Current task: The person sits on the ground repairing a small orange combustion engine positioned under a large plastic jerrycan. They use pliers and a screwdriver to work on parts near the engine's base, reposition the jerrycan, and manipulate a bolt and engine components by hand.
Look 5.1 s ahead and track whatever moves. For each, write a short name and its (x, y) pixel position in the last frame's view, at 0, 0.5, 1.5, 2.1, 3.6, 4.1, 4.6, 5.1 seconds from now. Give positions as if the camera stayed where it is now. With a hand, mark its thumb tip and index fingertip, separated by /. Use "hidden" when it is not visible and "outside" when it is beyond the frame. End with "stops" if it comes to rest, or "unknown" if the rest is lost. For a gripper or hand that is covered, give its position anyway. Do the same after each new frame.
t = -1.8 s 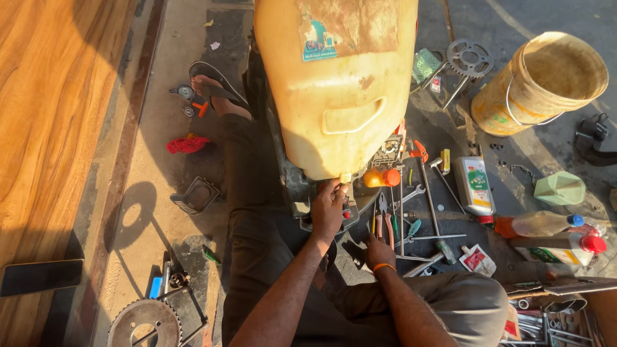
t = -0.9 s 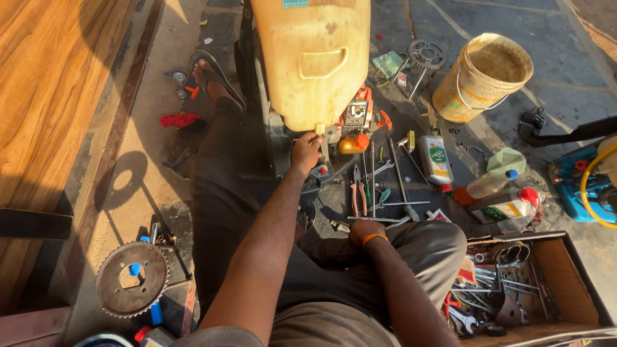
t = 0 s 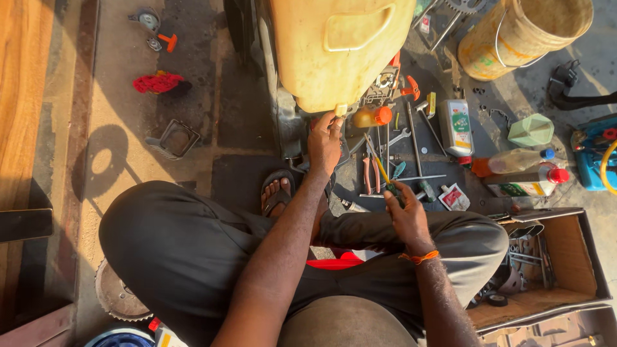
screwdriver with yellow shaft and dark green handle: (385, 176) (376, 157) (372, 158) (376, 162) (373, 154) (400, 168) (407, 181) (402, 184)
left hand: (341, 118)/(341, 112) (342, 123)/(340, 119) (345, 124)/(342, 120) (345, 124)/(344, 120) (345, 125)/(345, 124) (342, 123)/(344, 121) (336, 125)/(334, 119) (338, 123)/(336, 119)
right hand: (385, 193)/(387, 183) (383, 179)/(392, 166) (377, 176)/(382, 172) (383, 173)/(383, 174) (384, 169)/(385, 166) (411, 168)/(398, 173) (392, 189)/(406, 190) (391, 190)/(396, 192)

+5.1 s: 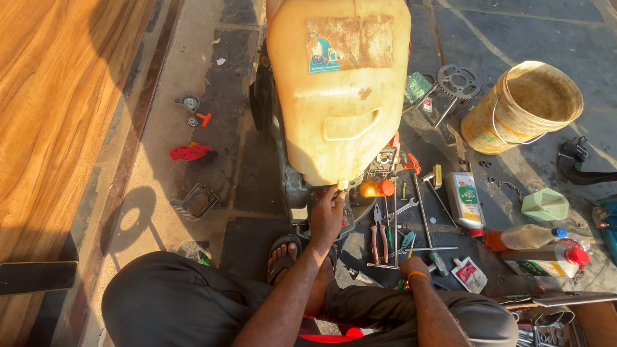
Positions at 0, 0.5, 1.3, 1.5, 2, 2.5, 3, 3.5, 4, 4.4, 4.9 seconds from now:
screwdriver with yellow shaft and dark green handle: (410, 254) (407, 232) (407, 232) (407, 232) (407, 232) (407, 232) hidden hidden hidden hidden hidden
right hand: (401, 260)/(407, 263) (381, 246)/(392, 240) (373, 222)/(384, 233) (381, 231)/(376, 233) (374, 253)/(372, 245) (373, 240)/(369, 238) (387, 224)/(366, 224) (378, 242)/(382, 239) (374, 238)/(384, 240) (393, 224)/(374, 226) (383, 242)/(392, 238)

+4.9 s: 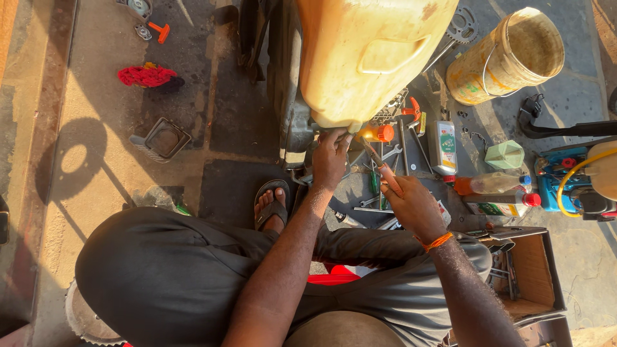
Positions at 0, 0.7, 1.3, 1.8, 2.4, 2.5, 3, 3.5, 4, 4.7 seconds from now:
right hand: (382, 188)/(388, 184) (380, 182)/(382, 182) (397, 173)/(376, 176) (381, 189)/(386, 175) (396, 165)/(378, 183) (397, 165)/(381, 178) (387, 194)/(380, 188) (379, 184)/(386, 178) (397, 166)/(388, 180) (381, 184)/(388, 178)

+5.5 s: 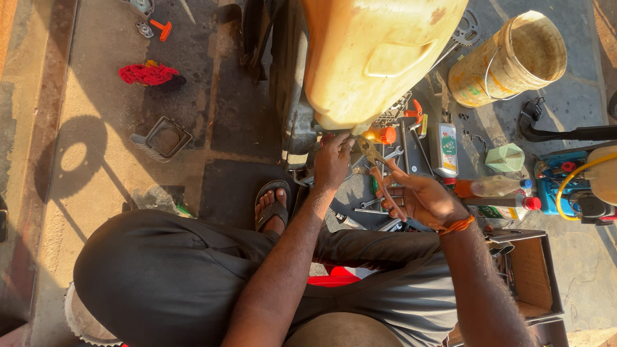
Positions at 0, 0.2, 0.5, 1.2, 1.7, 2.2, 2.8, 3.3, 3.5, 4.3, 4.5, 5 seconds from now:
right hand: (397, 173)/(384, 164) (399, 178)/(384, 167) (388, 192)/(391, 185) (383, 189)/(384, 170) (400, 173)/(380, 161) (383, 189)/(386, 175) (379, 183)/(375, 183) (385, 187)/(377, 183) (382, 191)/(384, 173) (395, 173)/(374, 170) (390, 182)/(373, 184) (380, 190)/(385, 178)

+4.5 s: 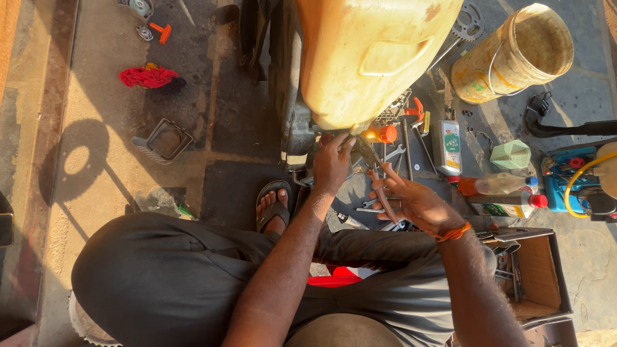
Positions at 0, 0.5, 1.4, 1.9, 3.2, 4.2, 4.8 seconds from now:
right hand: (391, 181)/(374, 184) (380, 189)/(385, 177) (398, 173)/(376, 174) (381, 190)/(384, 172) (395, 177)/(383, 166) (378, 187)/(382, 168) (392, 174)/(376, 163)

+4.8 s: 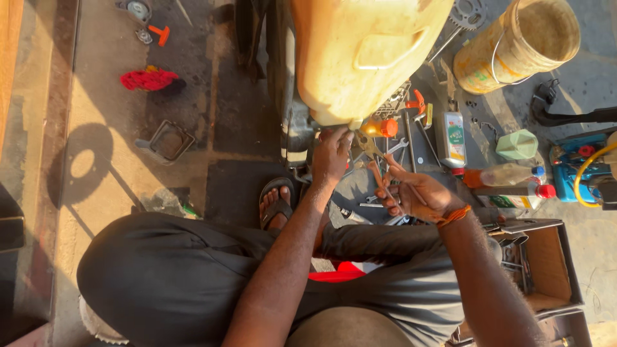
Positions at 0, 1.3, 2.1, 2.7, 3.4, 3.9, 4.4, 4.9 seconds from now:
pliers with salmon-orange handles: (382, 167) (384, 168) (394, 187) (392, 201) (396, 203) (391, 200) (396, 202) (400, 207)
left hand: (352, 135)/(349, 127) (354, 134)/(351, 126) (231, 127)/(227, 121) (38, 251)/outside (24, 268)/outside (158, 215)/(147, 209) (81, 219)/(59, 215) (8, 261)/outside
right hand: (393, 168)/(377, 157) (394, 170)/(382, 155) (403, 202)/(390, 194) (394, 211)/(385, 212) (397, 210)/(387, 209) (393, 206)/(383, 206) (398, 207)/(387, 206) (402, 211)/(391, 211)

